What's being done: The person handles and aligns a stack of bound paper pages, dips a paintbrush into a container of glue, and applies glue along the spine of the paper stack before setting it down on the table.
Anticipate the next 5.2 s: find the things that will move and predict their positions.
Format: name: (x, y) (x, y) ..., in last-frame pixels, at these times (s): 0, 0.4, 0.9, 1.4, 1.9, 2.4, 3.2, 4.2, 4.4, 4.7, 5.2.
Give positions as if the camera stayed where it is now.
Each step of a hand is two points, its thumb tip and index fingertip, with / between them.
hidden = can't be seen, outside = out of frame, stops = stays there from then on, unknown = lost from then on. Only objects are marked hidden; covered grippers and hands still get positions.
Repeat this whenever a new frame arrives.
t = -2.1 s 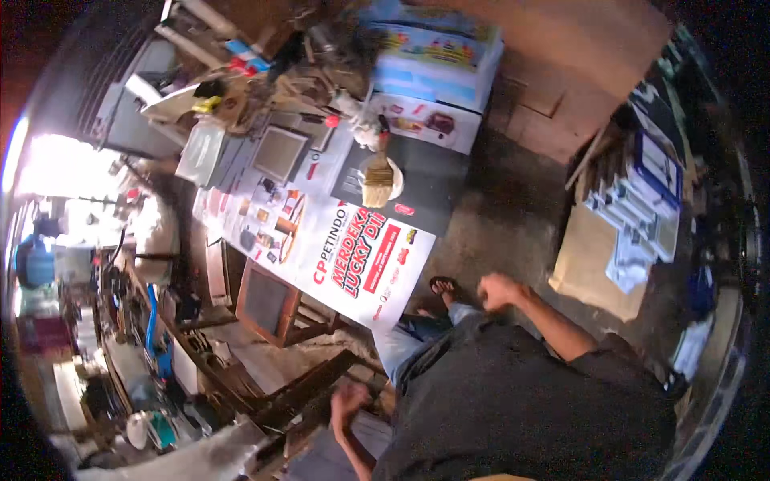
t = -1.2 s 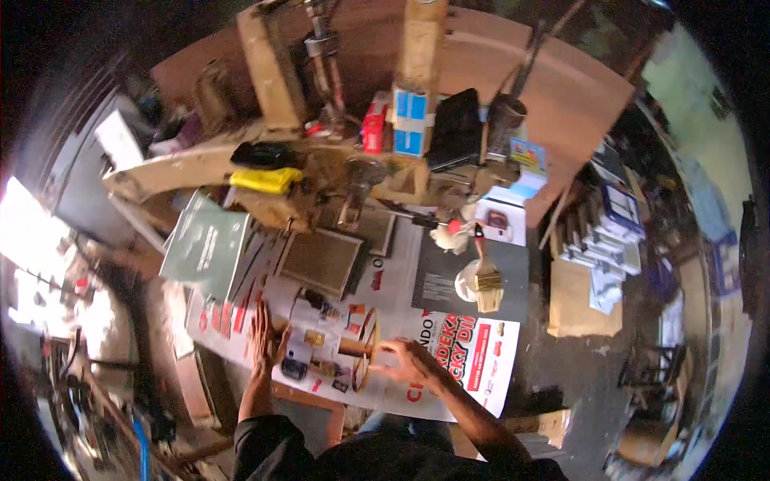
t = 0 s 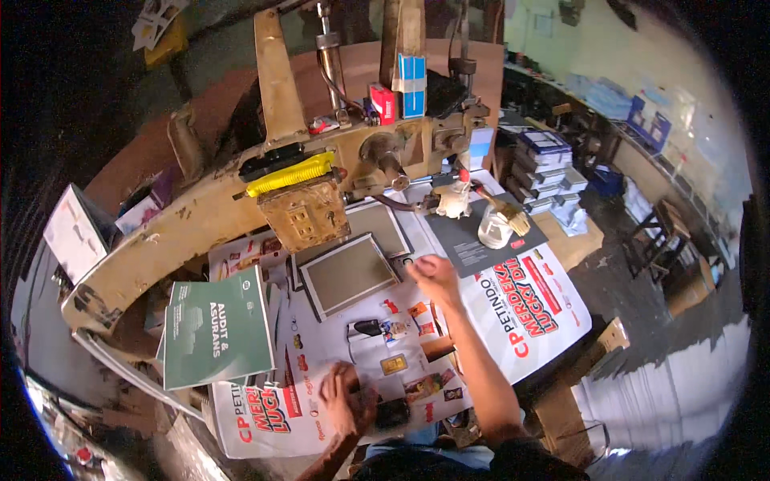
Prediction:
dark grey hardcover book case: (373, 231) (373, 231) (373, 231) (379, 235) (396, 251) (437, 339) (550, 336) (539, 328) stops
left hand: (369, 392)/(343, 371) (459, 347)/(449, 343) (448, 317)/(439, 323) (421, 300)/(416, 295) (402, 306)/(382, 293) (376, 298)/(368, 290) (398, 369)/(383, 344) (167, 371)/(183, 376) (176, 352)/(184, 362) (180, 343)/(173, 338) (204, 366)/(236, 368)
right hand: (407, 268)/(420, 259) (482, 146)/(487, 114) (399, 243)/(421, 242) (392, 252)/(410, 247) (420, 263)/(425, 263) (492, 367)/(497, 354) (487, 391)/(498, 367) (454, 352)/(462, 327) (443, 358)/(450, 335) (447, 359)/(451, 339) (443, 362)/(446, 340)

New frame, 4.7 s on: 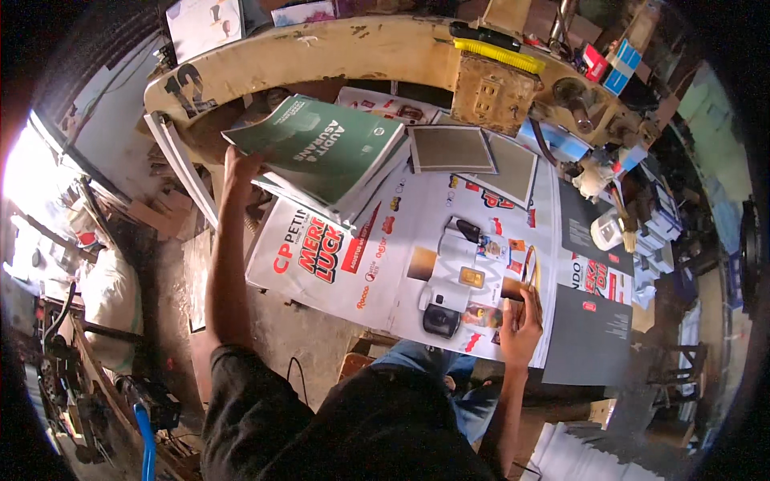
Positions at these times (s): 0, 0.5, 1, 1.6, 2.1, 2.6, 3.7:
stack of green-covered bound books: (322, 149) (316, 149) (318, 147) (384, 293) (445, 334) (468, 236) (463, 235)
left hand: (271, 145)/(263, 140) (291, 171)/(316, 195) (320, 174)/(322, 177) (343, 355)/(345, 330) (384, 291)/(383, 290) (413, 280)/(400, 243) (362, 239)/(356, 203)
right hand: (512, 305)/(526, 290) (508, 305)/(522, 288) (510, 304)/(521, 292) (499, 348)/(459, 344) (479, 392)/(475, 382) (481, 349)/(539, 296) (534, 352)/(594, 268)

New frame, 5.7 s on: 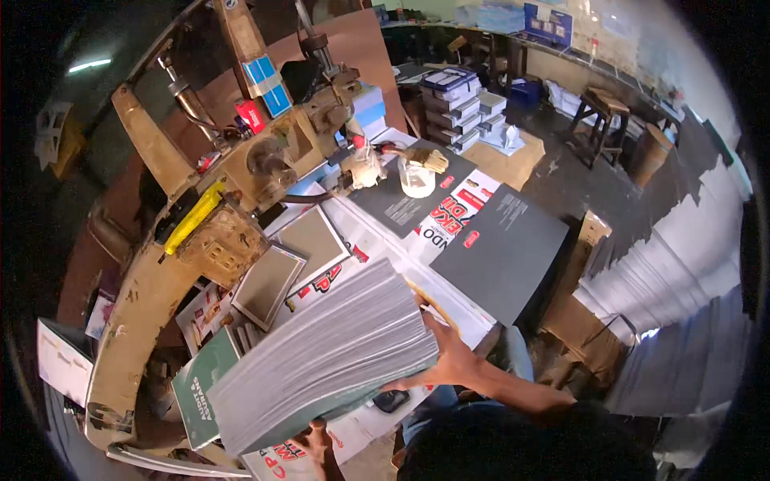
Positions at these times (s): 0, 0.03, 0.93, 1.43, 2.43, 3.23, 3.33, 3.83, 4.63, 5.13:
stack of green-covered bound books: (327, 355) (327, 356) (345, 339) (338, 357) (394, 351) (402, 364) (403, 364) (401, 367) (377, 355) (372, 354)
left hand: (311, 423)/(287, 419) (310, 421)/(284, 419) (417, 379)/(362, 285) (302, 404)/(235, 400) (336, 437)/(319, 424) (352, 428)/(333, 420) (353, 430)/(333, 422) (352, 428)/(329, 420) (333, 424)/(299, 413) (353, 355)/(287, 322)
right hand: (396, 390)/(416, 303) (396, 391)/(417, 304) (407, 386)/(411, 315) (429, 334)/(381, 280) (447, 350)/(386, 228) (389, 299)/(390, 284) (379, 315)/(377, 300) (380, 305)/(374, 296) (396, 381)/(398, 315) (435, 346)/(391, 295)

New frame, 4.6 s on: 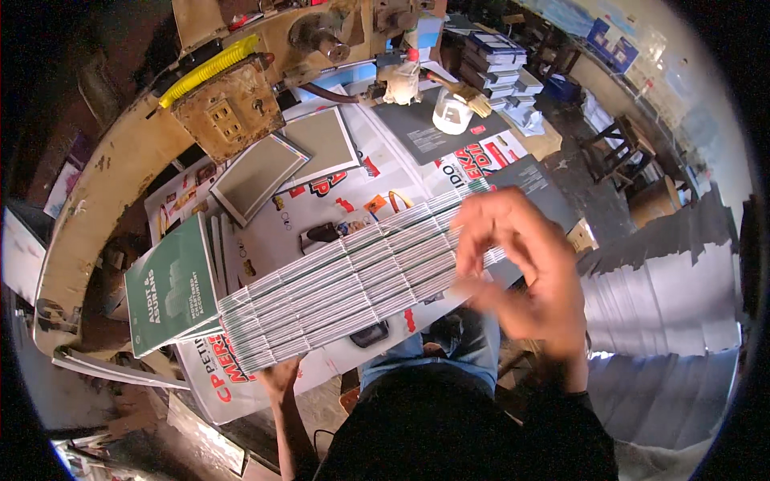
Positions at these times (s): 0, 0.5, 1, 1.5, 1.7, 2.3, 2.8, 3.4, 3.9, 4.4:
stack of green-covered bound books: (359, 277) (383, 269) (366, 260) (376, 268) (368, 265) (361, 263) (367, 267) (362, 280) (378, 269) (368, 284)
yellow utility knife: (209, 70) (209, 70) (209, 70) (221, 69) (326, 10) (453, 232) (582, 124) (463, 252) (637, 94) (289, 49)
left hand: (295, 344)/(258, 325) (371, 262)/(298, 198) (382, 201)/(376, 204) (350, 213)/(360, 204) (346, 200)/(353, 194) (348, 179)/(339, 188) (328, 186)/(329, 187) (334, 190)/(329, 207) (338, 181)/(344, 174) (337, 201)/(334, 198)
right hand: (443, 303)/(457, 221) (452, 279)/(426, 204) outside (221, 91)/(226, 51) (364, 38)/(349, 7) (468, 261)/(469, 211) (586, 132)/(589, 112) (475, 273)/(479, 231) (638, 99)/(641, 93) (308, 66)/(302, 30)

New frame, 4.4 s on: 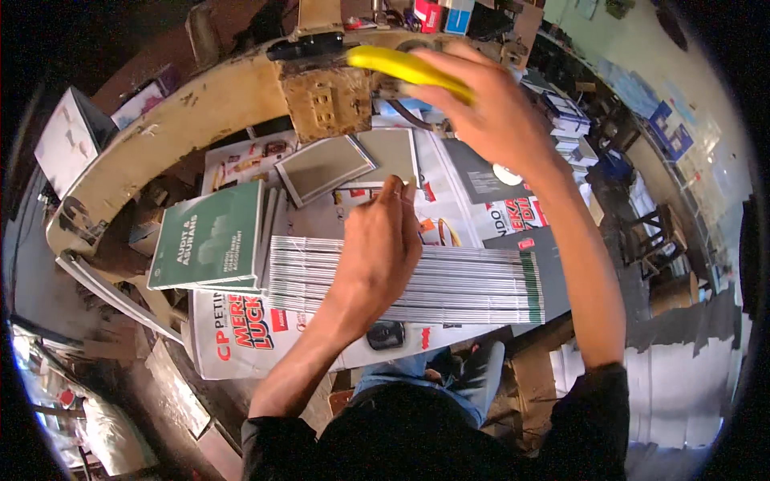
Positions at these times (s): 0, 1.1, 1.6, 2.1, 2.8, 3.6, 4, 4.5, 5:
stack of green-covered bound books: (409, 283) (399, 280) (391, 278) (416, 285) (408, 276) (399, 280) (394, 268) (399, 253) (422, 255)
yellow utility knife: (407, 69) (343, 53) stops
left hand: (405, 206)/(403, 202) (284, 376)/(245, 307) (339, 325)/(263, 279) (336, 328)/(273, 299) (322, 330)/(254, 291) (331, 312)/(286, 273) (375, 308)/(305, 258) (368, 292)/(265, 227) (342, 304)/(283, 263)
right hand: (417, 88)/(419, 56) (462, 302)/(469, 234) (469, 286)/(475, 219) (483, 306)/(503, 253) (453, 336)/(477, 281) (436, 331)/(442, 282) (691, 259)/(715, 215) (434, 193)/(450, 145) (538, 293)/(519, 202)

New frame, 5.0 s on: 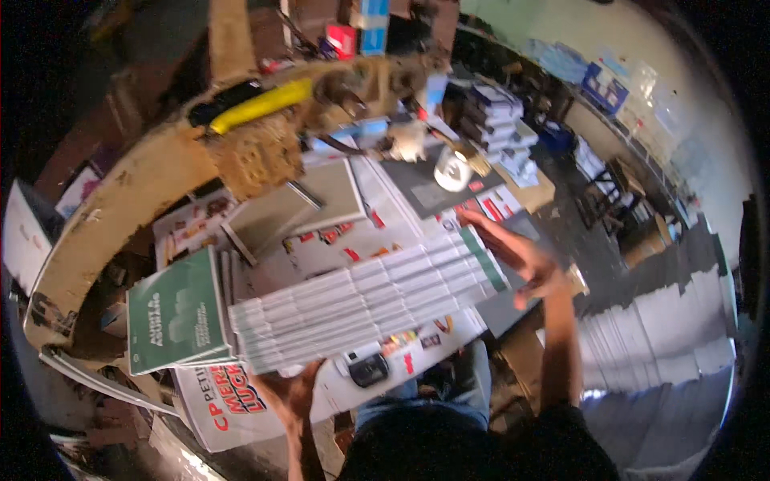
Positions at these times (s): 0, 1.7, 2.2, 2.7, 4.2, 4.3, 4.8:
stack of green-covered bound books: (371, 301) (346, 307) (338, 291) (363, 337) (331, 340) (325, 333) (287, 333)
left hand: (313, 363)/(245, 341) (308, 355)/(246, 342) (245, 390)/(313, 371) (295, 401)/(294, 389) (291, 394)/(252, 371) (288, 392)/(254, 369) (262, 382)/(235, 364)
right hand: (490, 304)/(449, 221) (369, 336)/(331, 257) (373, 301)/(338, 250) (387, 402)/(383, 386) (405, 360)/(407, 305) (401, 358)/(404, 301) (426, 342)/(417, 275)

